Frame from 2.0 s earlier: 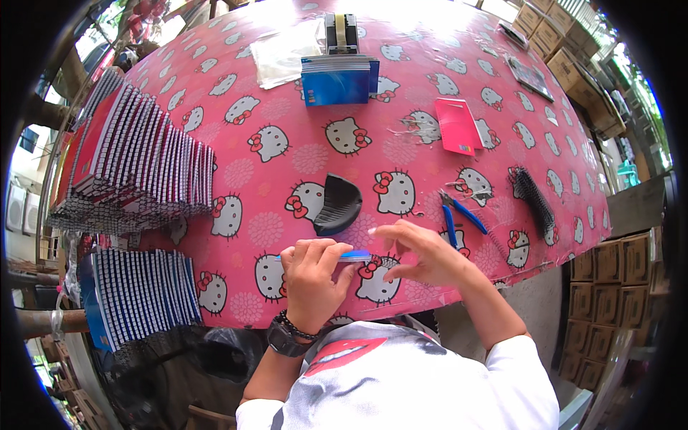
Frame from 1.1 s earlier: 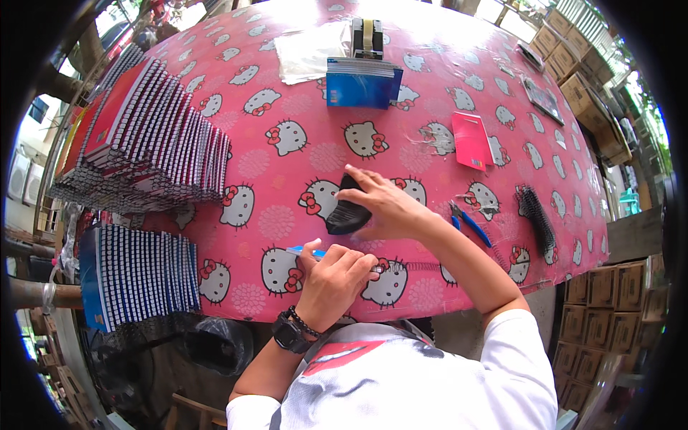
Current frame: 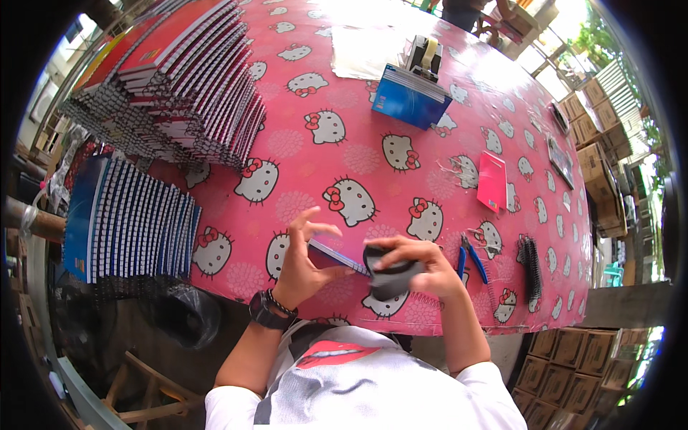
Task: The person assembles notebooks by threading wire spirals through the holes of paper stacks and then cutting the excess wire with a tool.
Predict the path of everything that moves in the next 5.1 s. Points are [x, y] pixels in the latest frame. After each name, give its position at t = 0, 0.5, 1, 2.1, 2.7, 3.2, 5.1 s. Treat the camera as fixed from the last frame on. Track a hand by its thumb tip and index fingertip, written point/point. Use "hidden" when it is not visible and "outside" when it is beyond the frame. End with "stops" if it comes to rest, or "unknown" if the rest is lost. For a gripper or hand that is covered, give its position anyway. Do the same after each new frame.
black ridged rubber pad: [390, 271] [374, 245] [367, 231] [376, 231] stops
blue notebook: [339, 258] [353, 262] [356, 262] [352, 265] [331, 265] [78, 234] [81, 211]
blue notebook: [407, 103] [407, 103] [407, 103] [407, 103] [407, 103] [407, 103] [325, 263]
black wire spiral: [378, 276] [392, 279] [366, 268] [365, 267] [332, 271] [93, 219] hidden
left hand: [354, 264]/[326, 222] [353, 270]/[334, 251] [354, 270]/[335, 250] [349, 270]/[345, 262] [328, 275]/[322, 262] [53, 156]/[61, 156] [329, 274]/[325, 252]
right hand: [416, 295]/[380, 266] [381, 266]/[370, 250] [366, 250]/[365, 226] [352, 274]/[366, 258] [340, 276]/[330, 264] [389, 235]/[393, 205] [374, 268]/[373, 261]

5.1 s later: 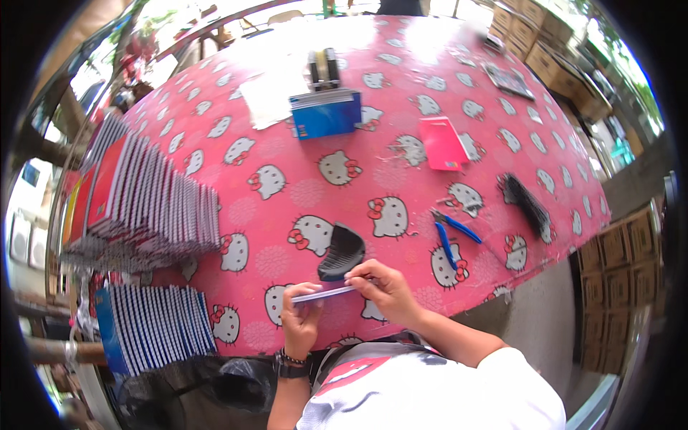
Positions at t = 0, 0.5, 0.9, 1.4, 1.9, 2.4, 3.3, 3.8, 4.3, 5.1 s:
black ridged rubber pad: [342, 253] [342, 253] [342, 253] [342, 253] [342, 253] [342, 253] [387, 287] [368, 296] [352, 287] [351, 246]
blue notebook: [324, 293] [330, 290] [335, 293] [337, 294] [337, 290] [331, 292] [330, 295] [329, 296] [335, 294] [346, 290]
black wire spiral: [489, 249] [477, 226] [474, 220] [420, 232] [382, 280] [383, 281] [376, 301] [382, 304] [365, 294] [336, 288]
left hand: [322, 303]/[307, 287] [330, 300]/[341, 289] [340, 301]/[346, 291] [341, 300]/[348, 288] [347, 294]/[346, 284] [351, 296]/[346, 287] [350, 304]/[337, 295] [345, 303]/[335, 292] [333, 299]/[310, 284] [342, 290]/[325, 279]
right hand: [354, 283]/[350, 277] [477, 230]/[479, 221] [478, 228]/[479, 220] [430, 248]/[424, 233] [385, 279]/[376, 273] [383, 288]/[370, 271] [405, 289]/[375, 282] [388, 302]/[365, 281] [377, 290]/[353, 280] [343, 287]/[330, 262]

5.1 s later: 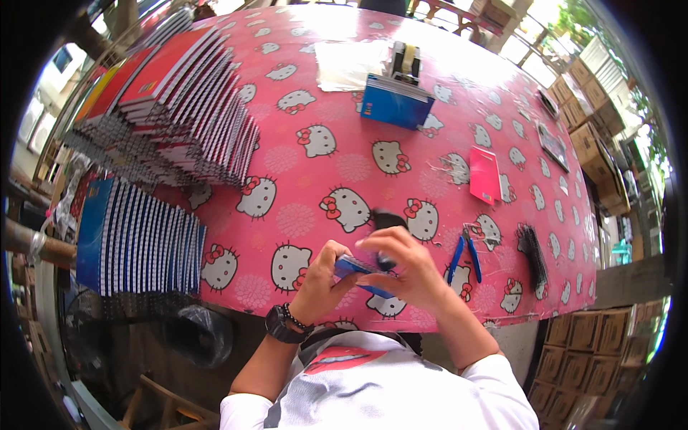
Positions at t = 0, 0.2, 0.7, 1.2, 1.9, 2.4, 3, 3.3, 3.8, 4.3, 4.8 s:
blue notebook: [363, 274] [369, 275] [357, 277] [318, 286] [221, 317] [245, 315] [92, 237] [101, 229] [86, 226] stops
blue notebook: [394, 106] [394, 106] [394, 106] [394, 106] [394, 106] [394, 106] [394, 106] [394, 106] [399, 105] [361, 120] [345, 274]
black wire spiral: [368, 268] [368, 260] [370, 275] [329, 279] hidden hidden hidden hidden hidden hidden hidden
left hand: [358, 273]/[346, 256] [357, 266]/[352, 256] [355, 278]/[350, 268] [327, 276]/[315, 270] [244, 299]/[224, 300] [258, 293]/[242, 287] [77, 268]/[72, 254] [75, 252]/[81, 229] [108, 407]/[97, 380] [280, 258]/[233, 213] [341, 279]/[352, 262]
right hand: [367, 270]/[366, 241] [370, 272]/[366, 250] [352, 286]/[363, 265] [331, 281]/[324, 267] [258, 308]/[231, 297] [272, 300]/[258, 288] [142, 205]/[135, 164] [104, 178]/[110, 159] [371, 104]/[371, 90] [387, 128]/[386, 120] [360, 284]/[362, 268]

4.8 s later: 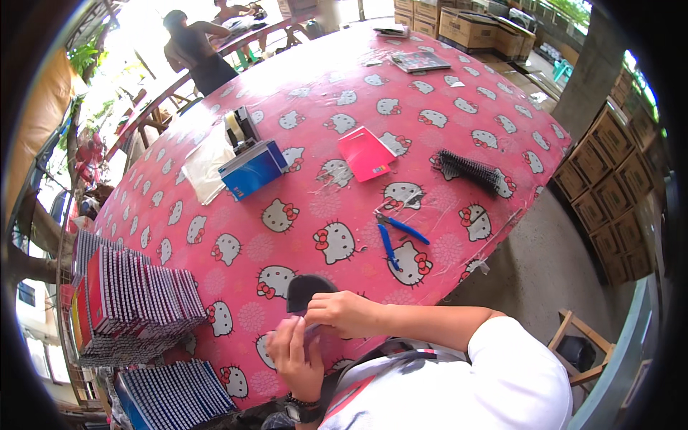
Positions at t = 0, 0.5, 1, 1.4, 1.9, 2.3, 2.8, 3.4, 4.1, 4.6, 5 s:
black ridged rubber pad: [310, 290] [310, 290] [310, 290] [310, 290] [310, 290] [310, 290] [310, 290] [289, 298] [321, 289] [333, 297] [328, 324]
blue notebook: [306, 331] [308, 313] [317, 322] [316, 328] [317, 326] [315, 328] [313, 331] [313, 333] [305, 336] [316, 338] [308, 333]
bunch of black wire spirals: [469, 171] [463, 165] [452, 186] [451, 196] stops
black wire spiral: hidden hidden hidden [445, 174] [366, 293] [358, 301] [361, 311] [389, 316] [370, 316] [366, 323] [354, 327]
left hand: [304, 338]/[296, 323] [300, 318]/[302, 304] [309, 327]/[313, 312] [315, 336]/[320, 321] [319, 333]/[321, 319] unknown
right hand: [323, 330]/[311, 320] [464, 171]/[464, 153] [441, 206]/[440, 184] [447, 182]/[441, 169] [365, 301]/[352, 294] [365, 303]/[351, 300] [359, 307]/[335, 294] [317, 314]/[290, 313] [337, 310]/[310, 292] [351, 331]/[331, 301] [352, 342]/[325, 322]

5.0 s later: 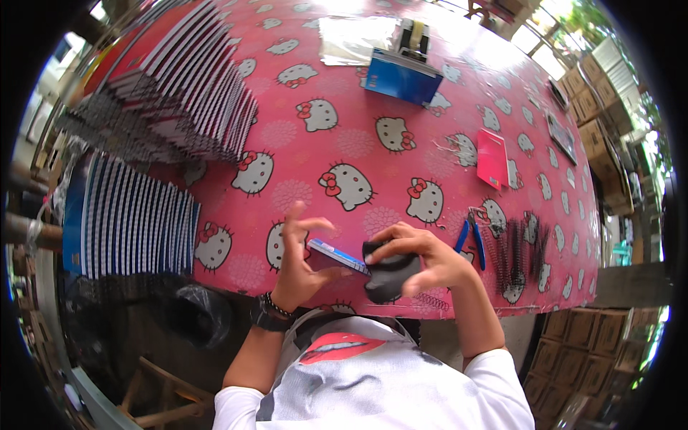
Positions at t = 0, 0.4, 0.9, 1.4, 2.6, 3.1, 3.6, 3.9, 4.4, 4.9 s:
black ridged rubber pad: [390, 270] [387, 262] [379, 214] stops
blue notebook: [340, 257] [351, 258] [360, 257] [356, 254] [68, 297] [71, 217] stops
blue notebook: [401, 81] [401, 81] [401, 81] [401, 81] [401, 81] [401, 81] [401, 81] [395, 77] [333, 243] [348, 254]
black wire spiral: [403, 289] [392, 278] [378, 267] [365, 251] hidden hidden hidden hidden hidden hidden
left hand: [354, 268]/[313, 211] [345, 264]/[331, 247] [350, 261]/[335, 244] [347, 253]/[341, 245] [31, 309]/[31, 273] [77, 166]/[58, 141] [85, 224]/[30, 179] [115, 277]/[60, 240] [345, 249]/[360, 232] [353, 258]/[356, 250]
right hand: [399, 303]/[376, 263] [385, 275]/[369, 243] [367, 236]/[374, 191] [356, 259]/[355, 236] [406, 215]/[411, 179] [397, 231]/[394, 214] [412, 84]/[417, 70] [418, 75]/[420, 70] [371, 251]/[377, 237] [490, 241]/[492, 233]

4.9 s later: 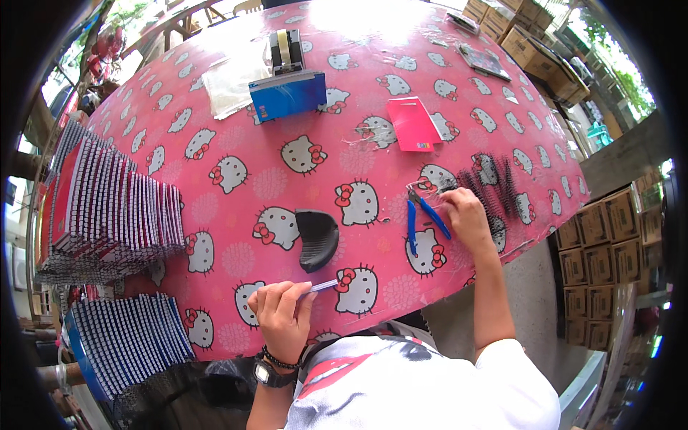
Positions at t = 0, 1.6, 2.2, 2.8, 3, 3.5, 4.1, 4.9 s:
black ridged rubber pad: [317, 240] [317, 240] [371, 289] [333, 265] [324, 289] [303, 267] [311, 246] [301, 248]
blue notebook: [301, 291] [296, 304] [303, 308] [293, 314] [289, 309] [299, 306] [302, 308] [295, 312]
black wire spiral: [451, 193] [376, 291] [367, 307] [356, 314] [360, 313] [341, 302] [320, 302] [315, 302]
left hand: [309, 292]/[306, 285] [350, 308]/[339, 295] [328, 308]/[315, 302] [321, 311]/[281, 289] [311, 313]/[270, 288] [310, 309]/[286, 300] [311, 306]/[287, 298] [297, 309]/[288, 306]
right hand: [446, 205]/[445, 196] [341, 265]/[320, 234] [393, 297]/[352, 287] [346, 303]/[334, 267] [341, 313]/[322, 272] [318, 298]/[305, 267] [311, 272]/[301, 229] [302, 319]/[299, 300]

